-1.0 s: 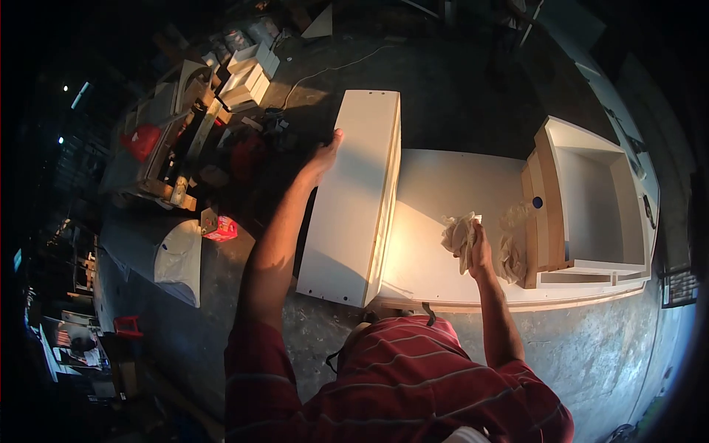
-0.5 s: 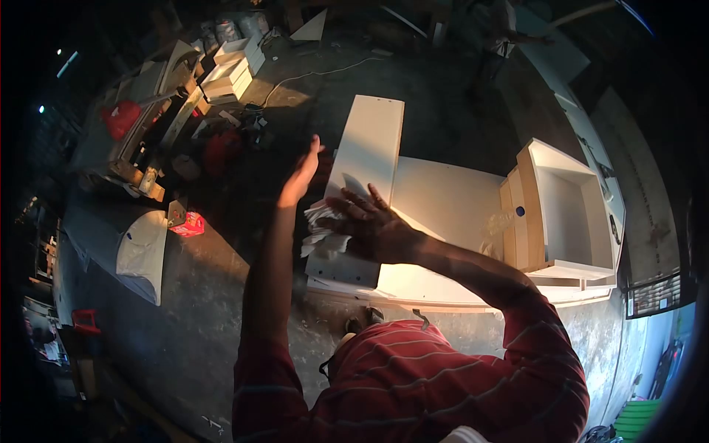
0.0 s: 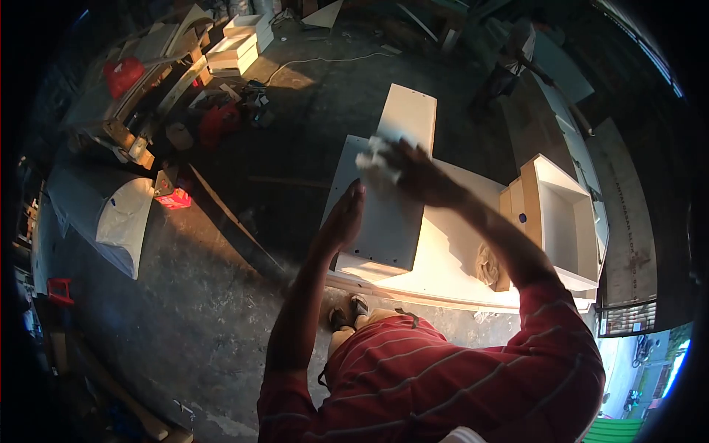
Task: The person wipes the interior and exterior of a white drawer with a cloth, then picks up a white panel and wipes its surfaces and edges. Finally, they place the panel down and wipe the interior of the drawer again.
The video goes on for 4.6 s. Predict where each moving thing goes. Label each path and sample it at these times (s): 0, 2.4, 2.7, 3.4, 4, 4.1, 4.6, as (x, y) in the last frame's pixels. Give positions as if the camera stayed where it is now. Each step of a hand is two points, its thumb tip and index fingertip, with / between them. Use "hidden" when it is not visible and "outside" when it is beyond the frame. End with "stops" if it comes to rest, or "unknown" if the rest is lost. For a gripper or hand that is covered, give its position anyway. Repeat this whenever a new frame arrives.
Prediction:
white ribbed cloth: (377, 164) (370, 126) (387, 92) (379, 113) (372, 136) (375, 171) (389, 104)
right hand: (397, 181)/(386, 156) (379, 142)/(372, 128) (388, 106)/(386, 94) (382, 115)/(379, 99) (383, 144)/(375, 128) (392, 173)/(379, 158) (394, 108)/(392, 96)

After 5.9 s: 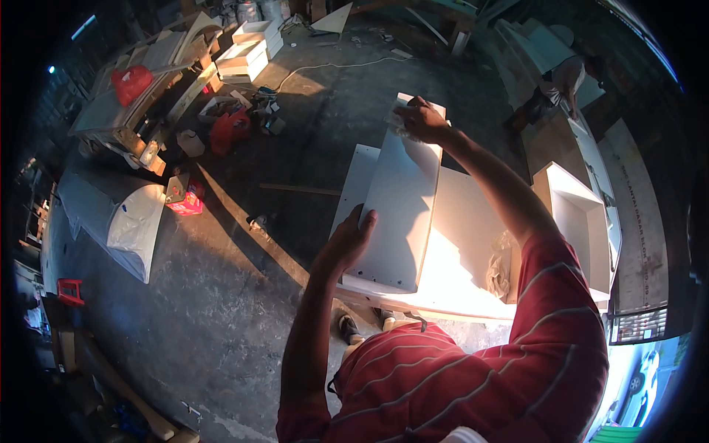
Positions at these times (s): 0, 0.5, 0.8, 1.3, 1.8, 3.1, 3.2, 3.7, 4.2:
white ribbed cloth: (401, 120) (404, 116) (402, 119) (409, 114) (406, 112) (405, 154) (400, 141) stops
right hand: (407, 116)/(397, 105) (406, 112)/(396, 101) (405, 115)/(392, 106) (402, 111)/(404, 98) (396, 102)/(400, 99) (402, 128)/(399, 123) (401, 118)/(402, 110) (397, 112)/(397, 107) (395, 115)/(394, 107)

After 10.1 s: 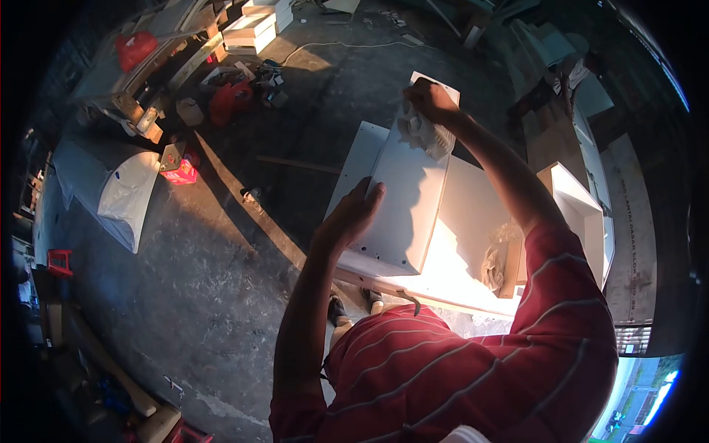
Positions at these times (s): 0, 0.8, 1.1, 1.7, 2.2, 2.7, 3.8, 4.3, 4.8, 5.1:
white wooden drawer: (412, 172) (413, 168) (413, 169) (413, 169) (413, 166) (417, 162) (405, 164) stops
white ribbed cloth: (423, 131) (428, 125) (427, 124) (426, 129) (428, 120) (427, 176) (416, 154) (433, 134) (425, 132) (429, 139)
left hand: (379, 182)/(375, 181) (381, 180)/(376, 181) (380, 182)/(374, 184) (380, 182)/(377, 180) (381, 185)/(375, 183) (380, 186)/(381, 183) (388, 190)/(388, 188) stops
right hand: (412, 91)/(405, 89) (417, 89)/(410, 85) (414, 89)/(412, 89) (413, 95)/(409, 92) (421, 83)/(424, 84) (412, 176)/(402, 152) (410, 131)/(405, 112) (422, 93)/(420, 84) (419, 98)/(419, 87) (417, 94)/(417, 90)

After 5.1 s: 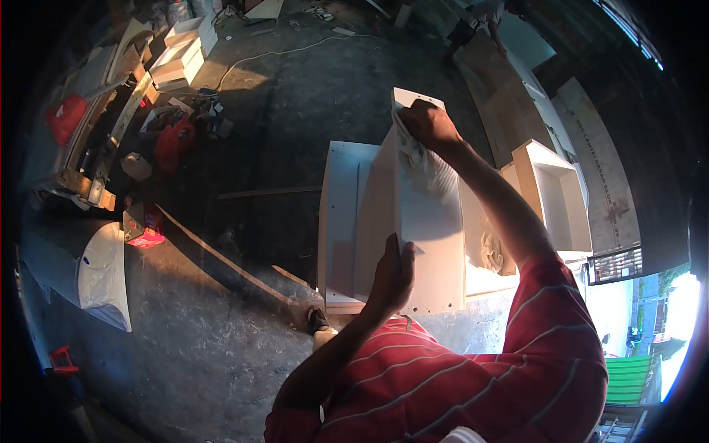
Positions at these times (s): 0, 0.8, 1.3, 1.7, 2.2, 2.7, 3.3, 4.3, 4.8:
white ribbed cloth: (425, 162) (423, 152) (424, 161) (429, 193) (424, 155) (428, 199) (422, 153) (422, 114) (431, 201)
right hand: (404, 115)/(402, 109) (402, 108)/(398, 103) (404, 115)/(400, 110) (415, 152)/(407, 147) (402, 108)/(396, 104) (403, 149)/(397, 146) (404, 109)/(400, 105) (403, 106)/(410, 86) (406, 214)/(403, 177)

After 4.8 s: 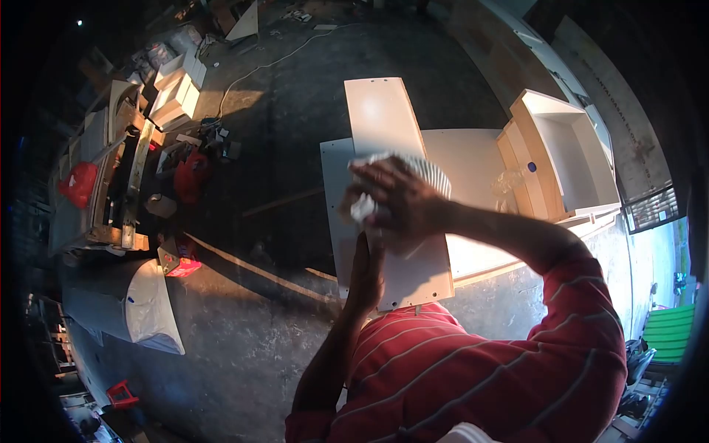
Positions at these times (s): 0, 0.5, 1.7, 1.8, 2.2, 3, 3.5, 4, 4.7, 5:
white ribbed cloth: (393, 190) (385, 186) (378, 112) (384, 135) (406, 268) (411, 244) (400, 206) (401, 111) (390, 107) (391, 90)
left hand: (382, 244)/(379, 226) (380, 238)/(377, 222) (387, 238)/(383, 221) (368, 235)/(383, 222) (333, 230)/(375, 227) (440, 269)/(419, 212) (402, 227)/(398, 191) (407, 124)/(402, 99) (397, 124)/(388, 98) (399, 102)/(391, 83)
right hand: (371, 210)/(358, 174) (357, 203)/(348, 173) (349, 116)/(356, 90) (354, 146)/(356, 116) (374, 292)/(370, 254) (465, 200)/(438, 195) (443, 237)/(438, 202) (432, 248)/(434, 230) (413, 292)/(406, 263) (400, 280)/(397, 260)

